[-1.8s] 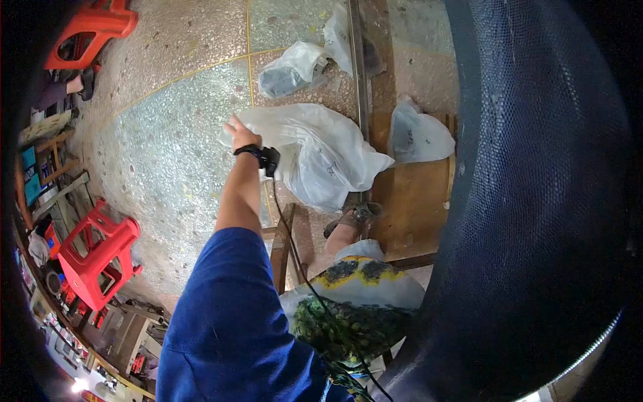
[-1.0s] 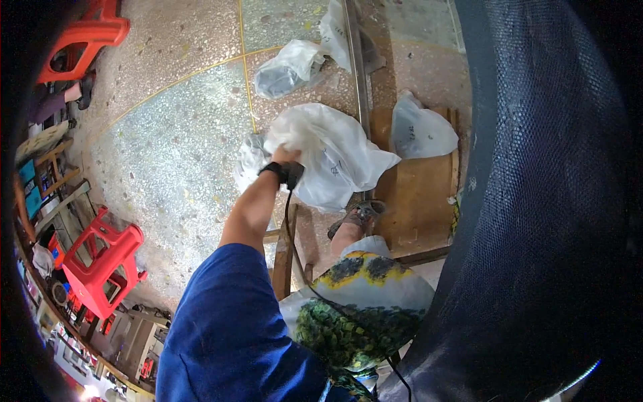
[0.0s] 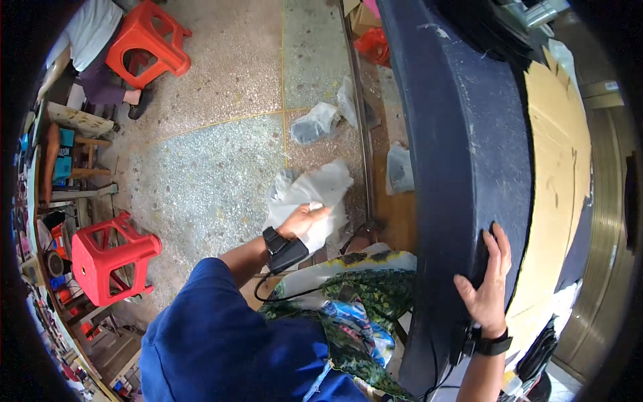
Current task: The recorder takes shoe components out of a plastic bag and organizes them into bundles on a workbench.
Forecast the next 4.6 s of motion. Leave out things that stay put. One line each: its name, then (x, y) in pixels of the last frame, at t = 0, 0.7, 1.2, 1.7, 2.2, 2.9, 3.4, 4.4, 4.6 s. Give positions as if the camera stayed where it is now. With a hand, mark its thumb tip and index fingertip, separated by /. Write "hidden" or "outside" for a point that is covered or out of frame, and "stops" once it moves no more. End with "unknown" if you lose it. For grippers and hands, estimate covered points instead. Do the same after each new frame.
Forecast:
large white plastic bag: (311, 199) (184, 217) hidden hidden hidden hidden hidden outside outside
small white plastic bag of components: hidden hidden hidden hidden hidden (536, 397) outside outside hidden
right hand: (456, 276)/(488, 236) (404, 399)/(451, 334) outside/(464, 369) (542, 361)/(549, 339) outside outside (526, 375)/(539, 368) unknown

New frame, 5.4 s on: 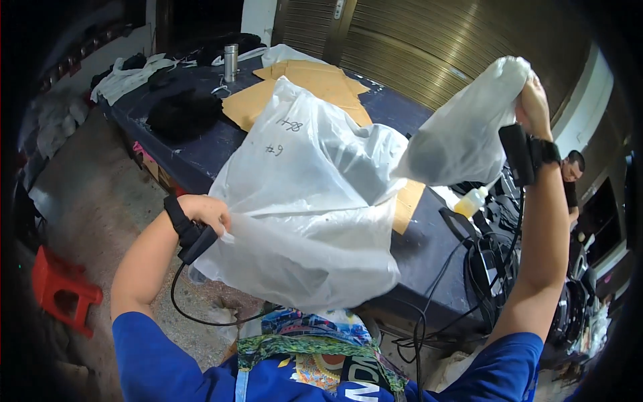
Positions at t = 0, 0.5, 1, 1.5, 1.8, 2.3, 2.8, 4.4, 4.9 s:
large white plastic bag: (306, 201) (300, 190) (303, 190) (350, 100) (387, 88) (371, 105) (376, 92) hidden hidden
small white plastic bag of components: (464, 136) (419, 174) (424, 220) stops
tied bundles of black shoe components: hidden hidden hidden (352, 127) (381, 121) (378, 132) (375, 146) (330, 123) (299, 95)
left hand: (213, 234)/(222, 231) (268, 100)/(262, 88) (295, 86)/(288, 93) outside outside outside (358, 177)/(349, 126) (339, 141)/(351, 146) (302, 118)/(306, 114)
right hand: (512, 67)/(504, 56) (466, 171)/(456, 164) (407, 160)/(412, 150) (478, 74)/(479, 79) (509, 39)/(505, 43) (400, 31)/(409, 27) (463, 1)/(461, 4) unknown

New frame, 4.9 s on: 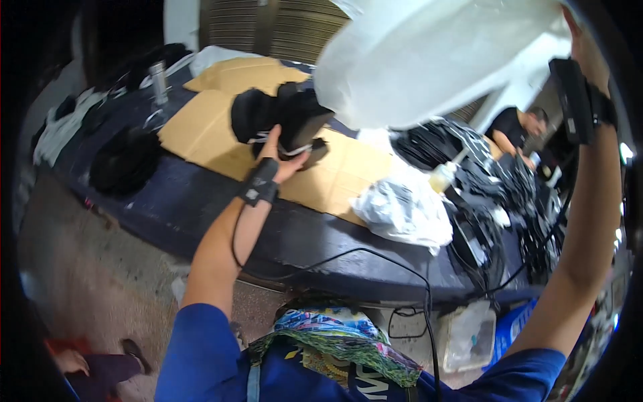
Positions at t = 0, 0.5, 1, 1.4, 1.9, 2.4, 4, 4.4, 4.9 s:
large white plastic bag: hidden (397, 82) (361, 143) (364, 146) (353, 148) stops
tied bundles of black shoe components: (281, 121) (297, 162) (288, 164) (299, 169) (306, 169) stops
left hand: (288, 141)/(289, 136) (288, 170)/(307, 166) (275, 168)/(289, 170) (284, 173)/(292, 176) (281, 205)/(286, 206) (298, 218)/(304, 216) (466, 219)/(455, 223) (514, 224)/(516, 216) (505, 208)/(506, 194)

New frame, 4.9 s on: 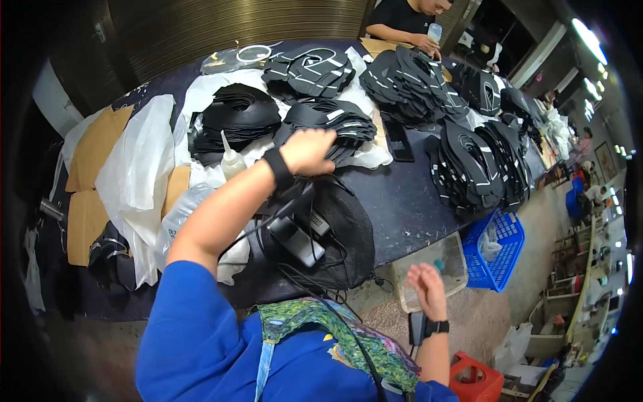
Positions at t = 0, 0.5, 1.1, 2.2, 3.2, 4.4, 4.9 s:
stack of black U-shaped shoe uppers: (327, 128) (323, 129) (320, 127) (320, 120) (321, 126) (312, 132) (307, 135)
left hand: (329, 167)/(330, 140) (345, 147)/(346, 110) (342, 136)/(347, 114) (325, 106)/(332, 80) (343, 164)/(345, 144) (331, 136)/(324, 123) (333, 168)/(314, 124)
right hand: (424, 271)/(420, 265) (381, 163)/(373, 163) (370, 117)/(357, 126) (353, 70)/(343, 80) (341, 83)/(337, 89) (339, 120)/(340, 110) (364, 126)/(359, 133)

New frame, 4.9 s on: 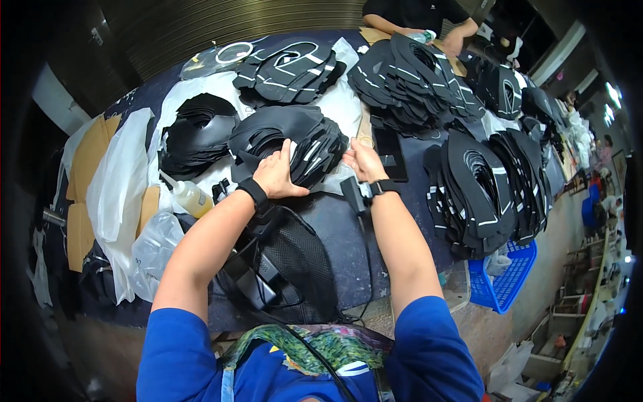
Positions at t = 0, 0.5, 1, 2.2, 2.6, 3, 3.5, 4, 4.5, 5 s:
stack of black U-shaped shoe uppers: (288, 144) (283, 146) (281, 143) (281, 147) (297, 145) (306, 151) (334, 150) (322, 156) stops
left hand: (303, 192)/(283, 138) (293, 194)/(281, 140) (291, 193)/(280, 139) (299, 198)/(280, 144) (294, 194)/(285, 143) (312, 194)/(311, 145) (343, 198)/(337, 146) (195, 327)/(191, 300) (187, 344)/(181, 331) (165, 330)/(160, 323)
right hand: (350, 136)/(346, 143) (327, 127)/(336, 137) (321, 129)/(330, 143) (323, 132)/(325, 140) (330, 133)/(318, 138) (362, 143)/(348, 142) (391, 153)/(379, 152) (369, 266)/(368, 253) (324, 275)/(340, 253) (219, 294)/(200, 269)

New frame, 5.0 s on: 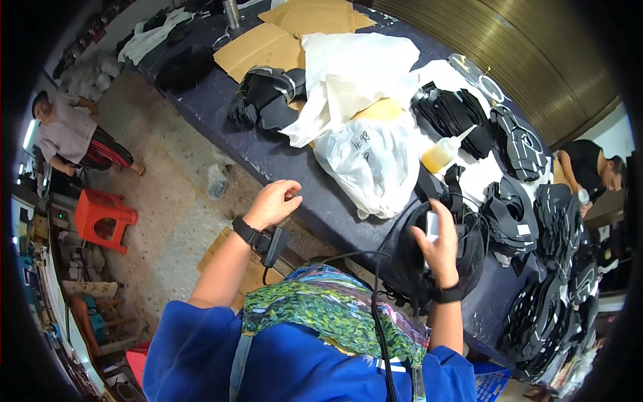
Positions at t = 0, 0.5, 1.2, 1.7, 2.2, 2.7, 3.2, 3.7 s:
small white plastic bag of components: (370, 164) (364, 155) (365, 140) (386, 149) (360, 170) (379, 174) (384, 166) (375, 181)
left hand: (298, 201)/(297, 191) (353, 207)/(363, 181) (363, 158)/(359, 153) (331, 137)/(329, 139) (352, 191)/(352, 171) (382, 169)/(375, 168) (363, 166)/(371, 149) (362, 128)/(353, 131)
right hand: (414, 230)/(430, 204) (382, 193)/(380, 174) (382, 175)/(390, 157) (440, 195)/(442, 199) (406, 220)/(402, 214) (381, 226)/(375, 205) (363, 183)/(360, 172) (363, 178)/(365, 164)

